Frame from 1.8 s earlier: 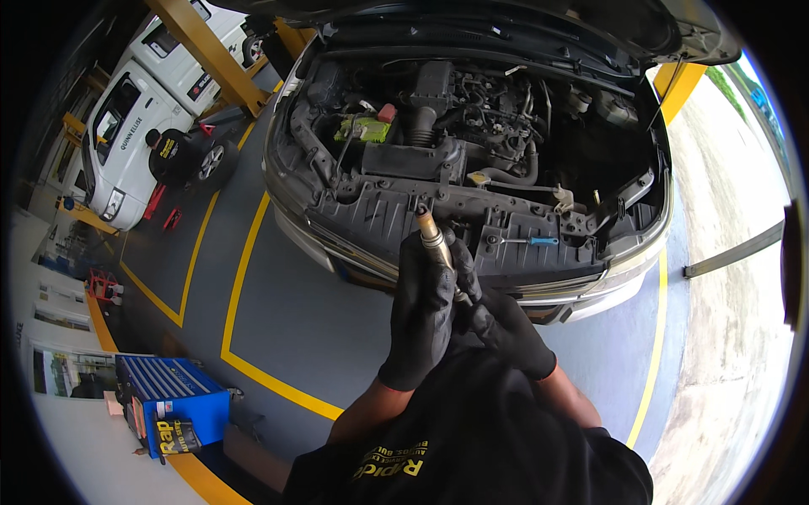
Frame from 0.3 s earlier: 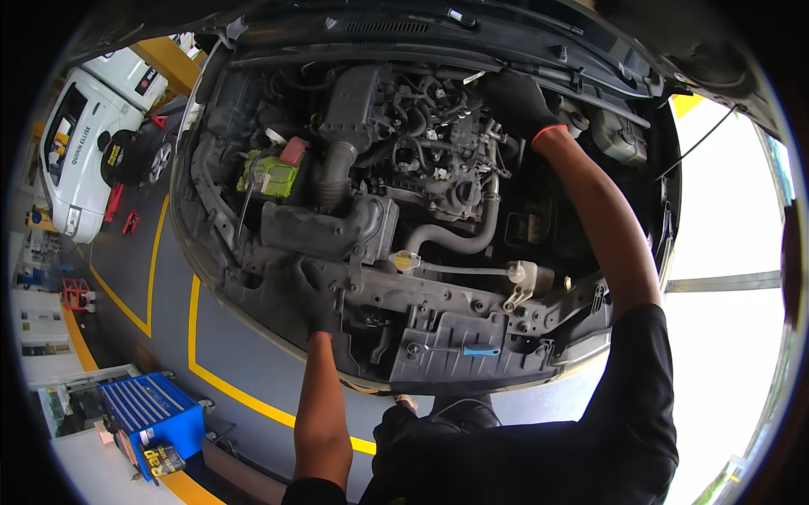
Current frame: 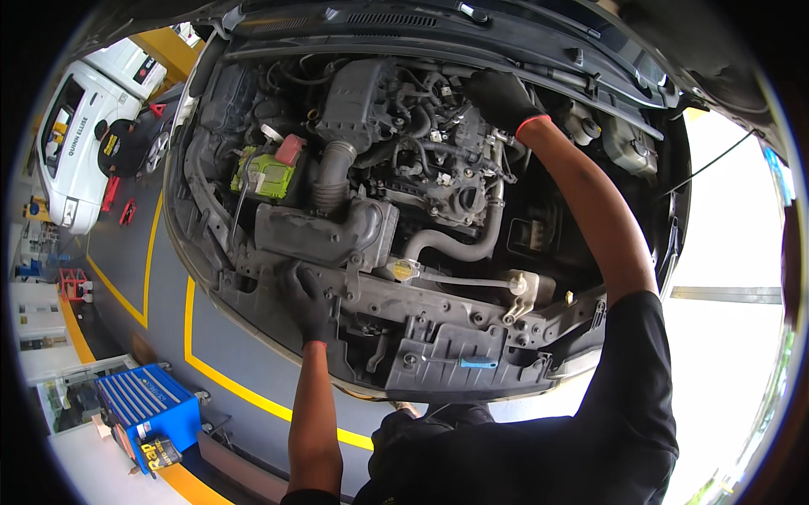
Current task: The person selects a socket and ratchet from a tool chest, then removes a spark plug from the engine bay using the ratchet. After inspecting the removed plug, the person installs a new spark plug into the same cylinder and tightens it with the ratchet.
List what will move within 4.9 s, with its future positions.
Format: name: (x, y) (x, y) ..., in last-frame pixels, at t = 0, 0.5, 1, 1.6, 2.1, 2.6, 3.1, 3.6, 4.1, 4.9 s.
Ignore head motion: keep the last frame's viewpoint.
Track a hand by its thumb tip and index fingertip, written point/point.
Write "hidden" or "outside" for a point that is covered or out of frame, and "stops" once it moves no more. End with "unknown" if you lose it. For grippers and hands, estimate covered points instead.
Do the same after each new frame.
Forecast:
right hand: (479, 97)/(470, 93) (453, 110)/(448, 110) (449, 108)/(452, 109) (451, 105)/(458, 105) (451, 106)/(458, 107) (457, 104)/(462, 105) (442, 106)/(454, 107) (451, 109)/(456, 106) stops

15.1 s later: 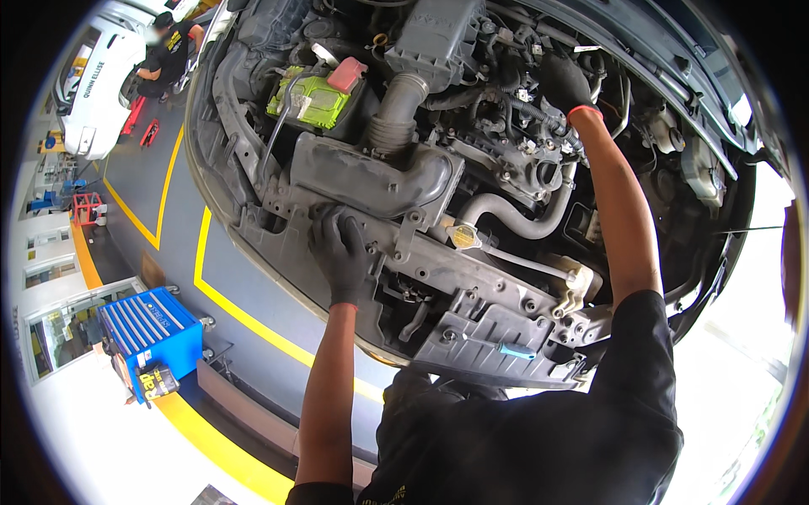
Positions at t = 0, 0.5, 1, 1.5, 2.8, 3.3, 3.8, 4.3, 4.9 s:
blue-handled ratchet: (496, 347) (496, 347) (496, 347) (496, 347) (588, 180) (571, 85) (569, 94) (574, 113) (570, 100)
left hand: (347, 220)/(340, 209) (346, 221)/(338, 209) (347, 220)/(339, 209) (345, 220)/(338, 209) (359, 213)/(351, 201) (343, 223)/(338, 210) (518, 88)/(529, 70) (537, 73)/(547, 65) (541, 75)/(544, 62)
right hand: (536, 69)/(542, 66) (522, 66)/(538, 73) (525, 66)/(539, 67) (524, 67)/(536, 68) (584, 128)/(574, 113) (550, 72)/(543, 58) (554, 75)/(558, 71) (546, 83)/(559, 58) (557, 92)/(560, 90)

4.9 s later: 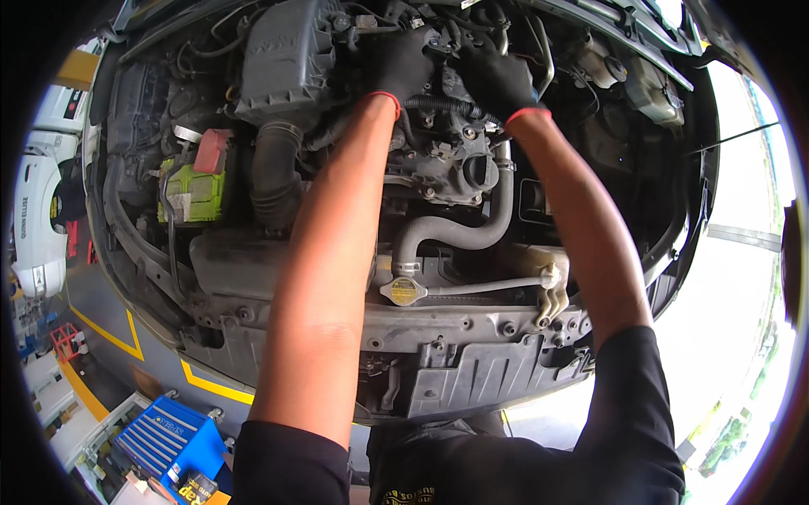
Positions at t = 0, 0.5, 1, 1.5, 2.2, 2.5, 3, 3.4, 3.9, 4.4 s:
blue-handled ratchet: (487, 69) (494, 66) (480, 79) (487, 76) (494, 86) (490, 79) (493, 41) (495, 69) stops
left hand: (443, 52)/(442, 36) (435, 58)/(441, 31) (430, 62)/(438, 35) (445, 49)/(440, 37) (457, 64)/(471, 67) (458, 65)/(471, 65) (457, 47)/(449, 40) (451, 54)/(445, 42) (451, 57)/(447, 47) (455, 67)/(460, 59)
right hand: (467, 66)/(471, 62) (483, 70)/(503, 85) (473, 78)/(490, 88) (473, 76)/(490, 75) (468, 75)/(500, 96) (474, 80)/(501, 95) (474, 31)/(501, 16) (469, 64)/(497, 69) (480, 70)/(502, 81) (476, 68)/(502, 86)

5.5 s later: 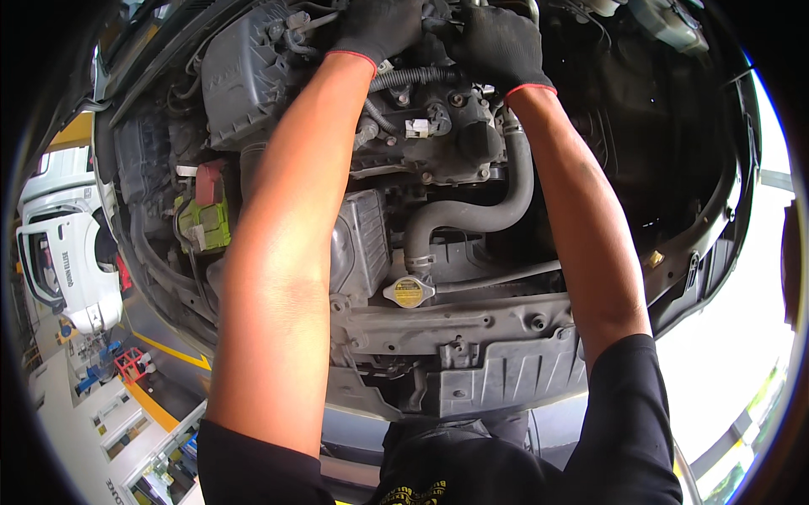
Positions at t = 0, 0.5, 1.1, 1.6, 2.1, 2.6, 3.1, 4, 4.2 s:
blue-handled ratchet: (458, 25) (471, 25) (458, 12) hidden outside outside (250, 499) (210, 470) (214, 469)
spark plug socket with extension bar: hidden hidden hidden outside outside outside (245, 497) (209, 474) (212, 472)
left hand: (422, 10)/(422, 3) (433, 25)/(438, 19) (412, 27)/(420, 5) outside outside/(344, 503) outside (255, 503)/(251, 495) (219, 473)/(222, 472) (219, 473)/(222, 472)
right hand: (440, 28)/(479, 36) (440, 24)/(482, 37) (436, 19)/(427, 8) unknown

